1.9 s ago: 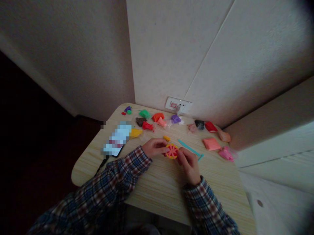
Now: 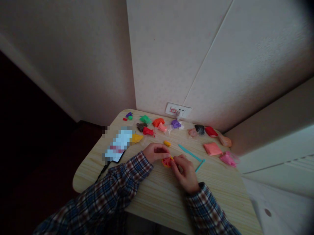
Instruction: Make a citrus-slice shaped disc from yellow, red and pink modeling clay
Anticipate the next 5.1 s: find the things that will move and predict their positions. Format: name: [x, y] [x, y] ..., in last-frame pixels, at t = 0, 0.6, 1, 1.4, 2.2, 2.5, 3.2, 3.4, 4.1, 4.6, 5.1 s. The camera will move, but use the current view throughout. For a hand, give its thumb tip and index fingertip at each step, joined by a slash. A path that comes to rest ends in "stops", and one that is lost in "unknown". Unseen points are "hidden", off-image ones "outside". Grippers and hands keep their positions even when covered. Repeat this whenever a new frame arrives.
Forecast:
right hand: [171, 161]/[172, 171] [169, 162]/[171, 171] [170, 161]/[172, 170] [175, 157]/[173, 164] [171, 160]/[171, 169] [171, 161]/[171, 169] [168, 161]/[167, 168] [168, 162]/[166, 168] [168, 162]/[167, 169] [169, 161]/[170, 170] [172, 160]/[173, 172]

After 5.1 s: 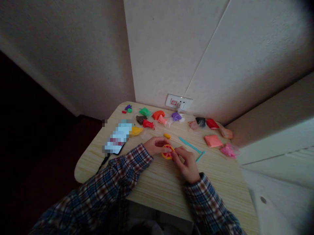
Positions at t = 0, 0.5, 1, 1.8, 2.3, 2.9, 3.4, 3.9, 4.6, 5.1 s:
yellow, red and pink clay citrus slice: [168, 151] [170, 154] [171, 155] [174, 156] stops
plastic bag of green clay: [145, 112] [145, 112] [145, 112] [145, 112] [145, 112] [145, 112] [154, 113] [161, 134] [165, 141] [165, 142]
left hand: [174, 152]/[171, 148] [173, 157]/[170, 154] [175, 159]/[170, 158] [168, 147]/[170, 146] [149, 120]/[152, 112] [149, 112]/[146, 108] [156, 116]/[154, 109] [168, 141]/[166, 136] [170, 143]/[167, 145] [171, 143]/[167, 146]
right hand: [171, 152]/[173, 163] [172, 153]/[174, 164] [172, 152]/[167, 159] [177, 156]/[177, 162] [183, 151]/[182, 158] [184, 149]/[182, 155] [186, 147]/[182, 150] [196, 147]/[192, 144] [173, 140]/[170, 143] [173, 140]/[171, 140]

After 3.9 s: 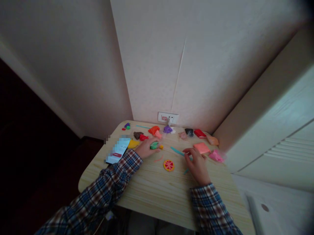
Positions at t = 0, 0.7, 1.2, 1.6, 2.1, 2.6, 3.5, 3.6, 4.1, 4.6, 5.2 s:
plastic bag of green clay: [155, 145] [158, 151] [159, 152] [159, 154] [159, 154] [160, 154] [160, 153] [160, 153] [156, 148] stops
left hand: [161, 150]/[159, 146] [164, 153]/[161, 155] [164, 153]/[161, 156] [164, 154]/[161, 157] [164, 153]/[162, 157] [165, 154]/[161, 157] [165, 155]/[163, 155] [166, 154]/[165, 153] [166, 153]/[165, 151] [166, 152]/[164, 153] [165, 152]/[164, 154]
right hand: [186, 154]/[183, 153] [163, 148]/[162, 151] [164, 149]/[163, 149] [162, 152]/[162, 151] [163, 152]/[162, 151] [164, 151]/[164, 153] [165, 151]/[165, 152] [166, 149]/[167, 151] [167, 150]/[167, 150] [166, 152]/[166, 152] [166, 152]/[167, 153]

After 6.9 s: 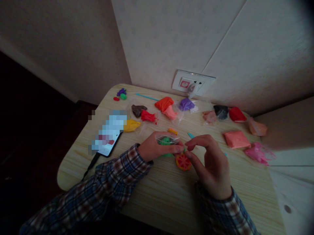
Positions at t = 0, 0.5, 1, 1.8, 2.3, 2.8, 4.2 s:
plastic bag of green clay: [166, 143] [167, 143] [167, 144] [165, 141] [165, 141] [165, 140] [170, 149]
left hand: [186, 150]/[181, 151] [185, 153]/[182, 152] [188, 154]/[181, 153] [183, 150]/[179, 149] [181, 148]/[178, 146] [181, 148]/[177, 146] [185, 165]/[185, 160]
right hand: [185, 152]/[187, 149] [183, 153]/[185, 152] [186, 153]/[186, 153] [190, 150]/[191, 154] [192, 163]/[190, 163] [187, 161]/[186, 161] [190, 163]/[189, 159]

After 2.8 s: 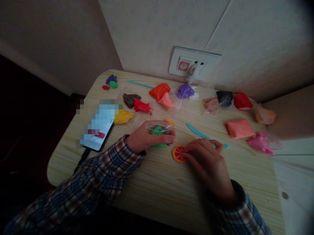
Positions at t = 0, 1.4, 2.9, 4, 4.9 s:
plastic bag of green clay: [159, 133] [164, 142] [165, 144] [160, 135] [160, 136]
left hand: [176, 140]/[172, 139] [181, 160]/[180, 153] [181, 162]/[180, 158] [177, 148]/[173, 145] [176, 148]/[172, 145]
right hand: [184, 154]/[183, 153] [187, 156]/[185, 153] [195, 154]/[194, 155] [209, 145]/[204, 146] [207, 147]/[207, 149]

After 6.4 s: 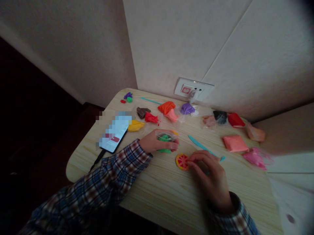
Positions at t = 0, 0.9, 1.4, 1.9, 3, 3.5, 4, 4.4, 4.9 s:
right hand: [188, 162]/[188, 162] [190, 162]/[191, 163] [189, 162]/[187, 162] [191, 160]/[186, 161] [189, 161]/[186, 160] [196, 158]/[192, 162] [194, 160]/[189, 158] [193, 159]/[188, 159] [196, 159]/[190, 157]

